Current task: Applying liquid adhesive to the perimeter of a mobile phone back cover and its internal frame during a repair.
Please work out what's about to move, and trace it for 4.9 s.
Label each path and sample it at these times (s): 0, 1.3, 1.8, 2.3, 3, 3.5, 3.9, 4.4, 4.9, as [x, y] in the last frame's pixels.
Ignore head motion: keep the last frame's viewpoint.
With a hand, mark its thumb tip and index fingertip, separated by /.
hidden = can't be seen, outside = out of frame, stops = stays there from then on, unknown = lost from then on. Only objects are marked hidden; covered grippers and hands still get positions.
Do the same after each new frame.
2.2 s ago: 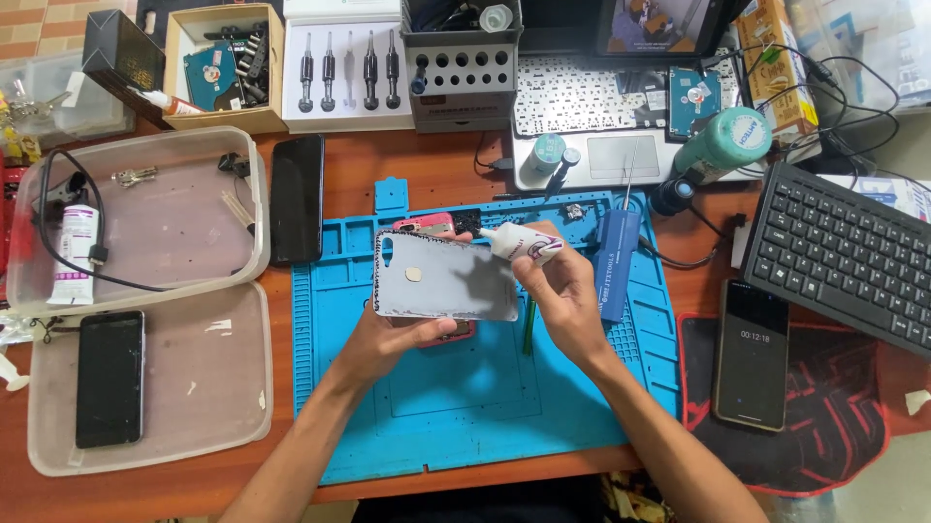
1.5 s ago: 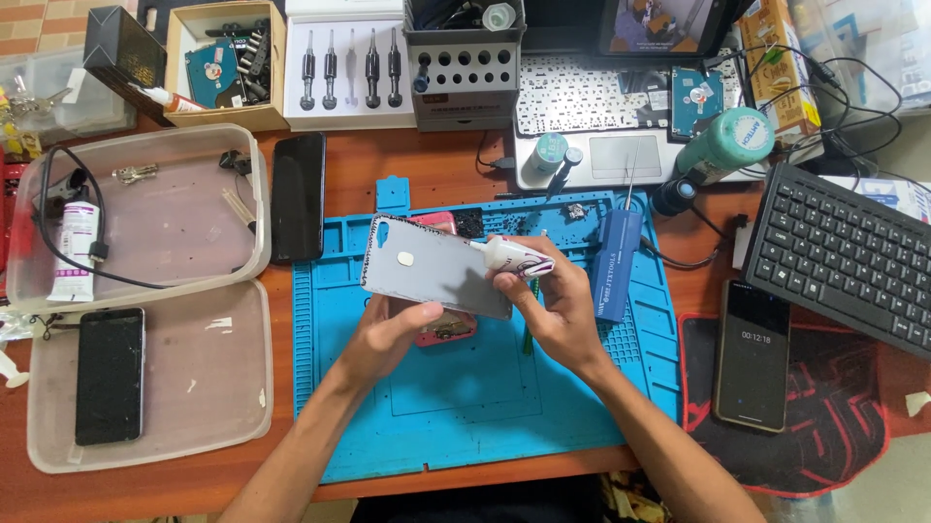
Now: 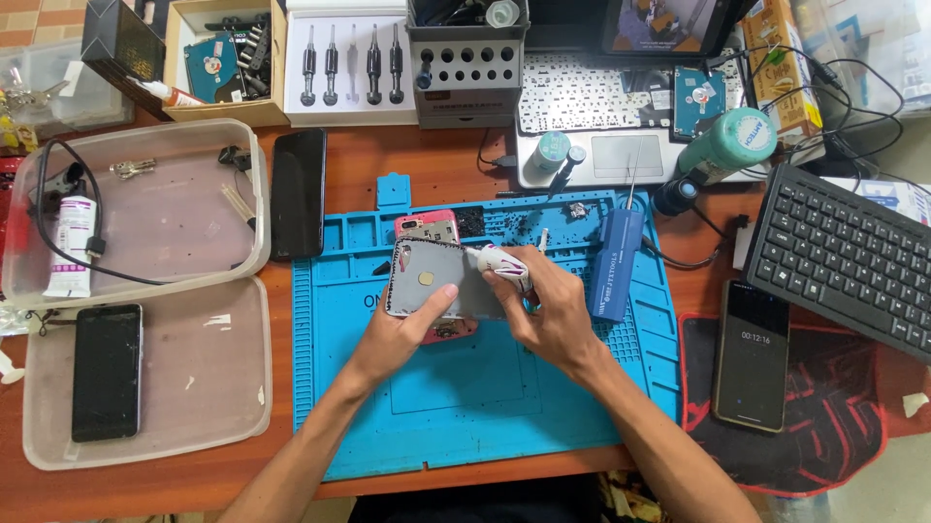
gray phone back cover: [449, 280] [446, 277] [443, 276] [442, 276] [441, 274] [439, 274] [432, 269] stops
crumpled white and purple glue tube: [502, 264] [504, 263] [506, 263] [508, 262] [509, 262] [511, 260] [514, 253] stops
left hand: [459, 294]/[460, 261] [447, 289]/[451, 256] [445, 284]/[453, 262] [439, 278]/[454, 282] [444, 278]/[453, 278] [452, 289]/[456, 264] [432, 279]/[434, 250] [428, 263]/[441, 263] [427, 271]/[429, 244]
right hand: [490, 272]/[489, 259] [496, 275]/[494, 255] [497, 276]/[494, 255] [498, 276]/[495, 255] [499, 272]/[496, 256] [499, 270]/[496, 255] [504, 260]/[499, 245] [507, 253]/[497, 243] [504, 260]/[490, 245]

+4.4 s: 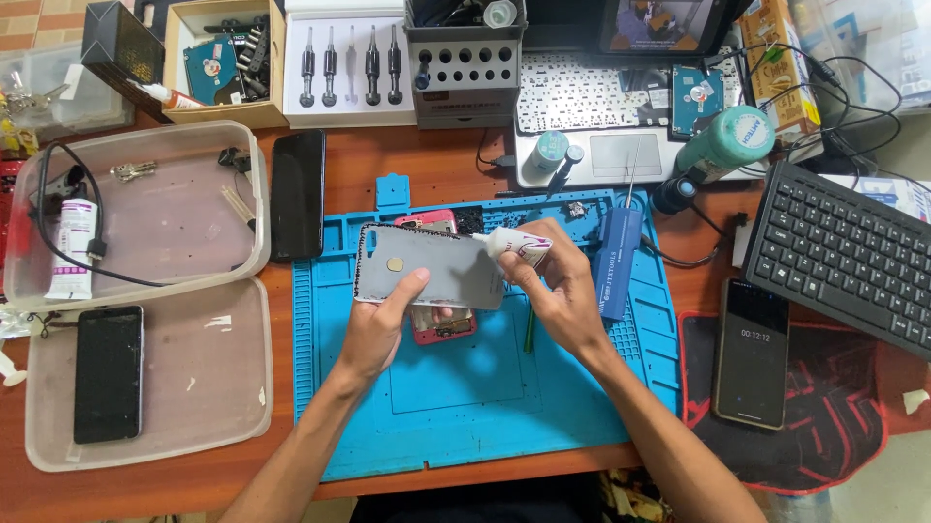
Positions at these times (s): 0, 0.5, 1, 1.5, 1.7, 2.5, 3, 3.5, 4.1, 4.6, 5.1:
gray phone back cover: [429, 267] [427, 267] [412, 273] [416, 276] [417, 276] [419, 278] [418, 278] [416, 276] [414, 274] stops
crumpled white and purple glue tube: [518, 245] [517, 249] [510, 255] [510, 260] [507, 260] [496, 269] [496, 269] [499, 268] [501, 265] stops
left hand: [427, 263]/[441, 263] [426, 270]/[428, 244] [443, 278]/[441, 250] [447, 284]/[445, 258] [448, 283]/[444, 258] [454, 286]/[448, 260] [455, 288]/[449, 260] [451, 287]/[445, 261] [446, 285]/[442, 261] stops
right hand: [506, 253]/[496, 243] [504, 260]/[490, 244] [500, 268]/[485, 254] [500, 270]/[493, 253] [494, 270]/[492, 253] [486, 276]/[482, 260] [489, 275]/[483, 259] [490, 274]/[484, 258] [494, 273]/[490, 256] stops

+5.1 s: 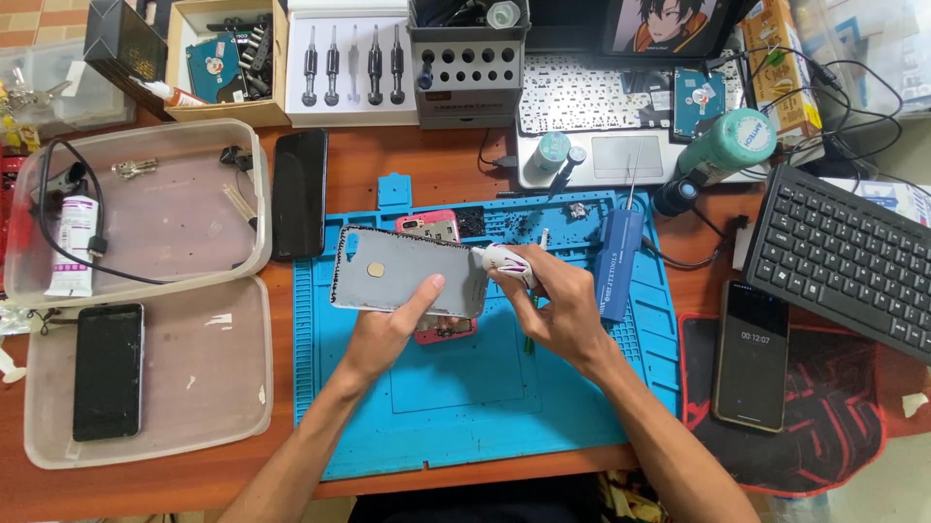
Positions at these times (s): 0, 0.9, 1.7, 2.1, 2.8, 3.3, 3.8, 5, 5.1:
gray phone back cover: [409, 272] [406, 271] [403, 270] [403, 269] [401, 269] [399, 268] [399, 267] [383, 262] [385, 262]
left hand: [444, 283]/[441, 257] [438, 278]/[437, 255] [436, 278]/[433, 251] [436, 278]/[431, 250] [435, 277]/[434, 253] [434, 275]/[431, 255] [431, 273]/[428, 251] [420, 266]/[408, 219] [431, 271]/[408, 214]
right hand: [499, 271]/[494, 253] [499, 274]/[495, 256] [501, 269]/[496, 251] [501, 274]/[497, 254] [503, 269]/[498, 249] [507, 267]/[500, 251] [507, 270]/[502, 252] [493, 276]/[464, 272] [490, 277]/[459, 272]

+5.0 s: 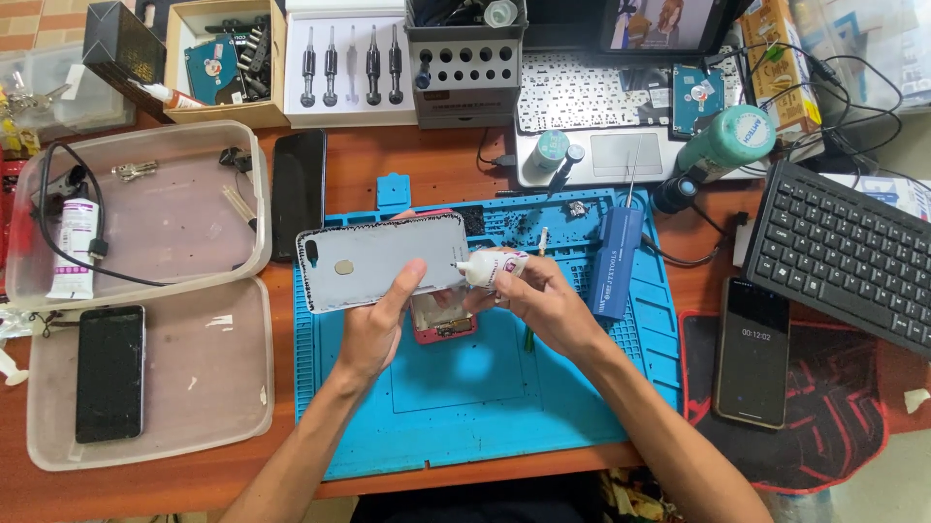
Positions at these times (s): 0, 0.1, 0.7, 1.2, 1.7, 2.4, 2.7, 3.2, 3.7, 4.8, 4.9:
gray phone back cover: [383, 261] [384, 261] [440, 240] [446, 322] [441, 328] stops
crumpled white and purple glue tube: [495, 267] [490, 267] [533, 225] [510, 259] [501, 263] [498, 281] [496, 283] [497, 282] stops
left hand: [419, 265]/[406, 219] [430, 270]/[406, 214] [368, 316]/[444, 251] [402, 254]/[465, 248] [418, 256]/[477, 258] [435, 265]/[488, 258] [442, 258]/[498, 279] [439, 270]/[492, 286] [433, 270]/[488, 278] [429, 262]/[490, 271] [428, 260]/[489, 271]
right hand: [492, 275]/[463, 271] [489, 276]/[458, 271] [542, 232]/[509, 223] [509, 260]/[490, 268] [495, 275]/[484, 286] [490, 282]/[486, 275] [487, 288]/[487, 278] [491, 286]/[485, 274] [490, 285]/[488, 273] stops

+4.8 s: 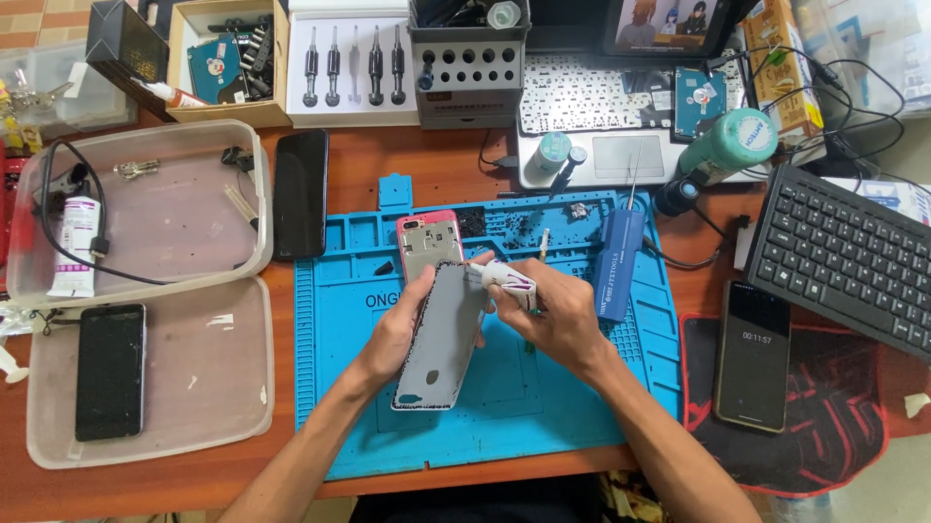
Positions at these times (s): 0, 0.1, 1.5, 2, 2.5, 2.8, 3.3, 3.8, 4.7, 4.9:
crumpled white and purple glue tube: [508, 280] [506, 281] hidden hidden hidden [542, 275] [513, 285] stops
left hand: [432, 263]/[492, 273] [431, 261]/[491, 273] [412, 262]/[476, 251] [418, 266]/[477, 250] [409, 260]/[471, 246] [406, 258]/[470, 242] [419, 269]/[482, 258] [428, 271]/[490, 270] stops

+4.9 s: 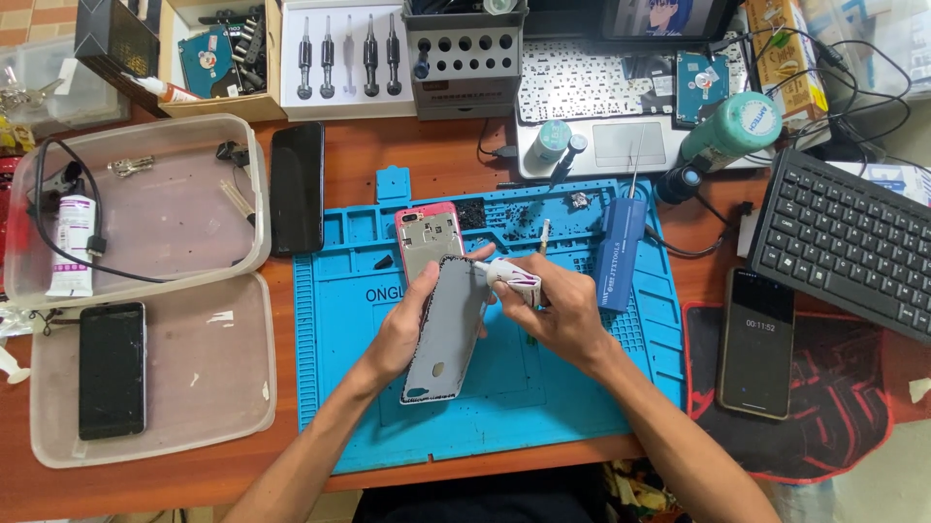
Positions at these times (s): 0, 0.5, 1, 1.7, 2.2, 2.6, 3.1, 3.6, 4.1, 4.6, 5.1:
left hand: [428, 262]/[491, 255] [434, 261]/[490, 251] [428, 267]/[487, 255] [424, 262]/[485, 248] [422, 260]/[484, 245] [421, 260]/[481, 244] [419, 258]/[481, 240] [418, 256]/[480, 242] stops
right hand: [497, 279]/[499, 272] [498, 282]/[501, 273] [499, 281]/[505, 277] [502, 280]/[510, 280] [504, 279]/[512, 279] [505, 279]/[516, 282] stops

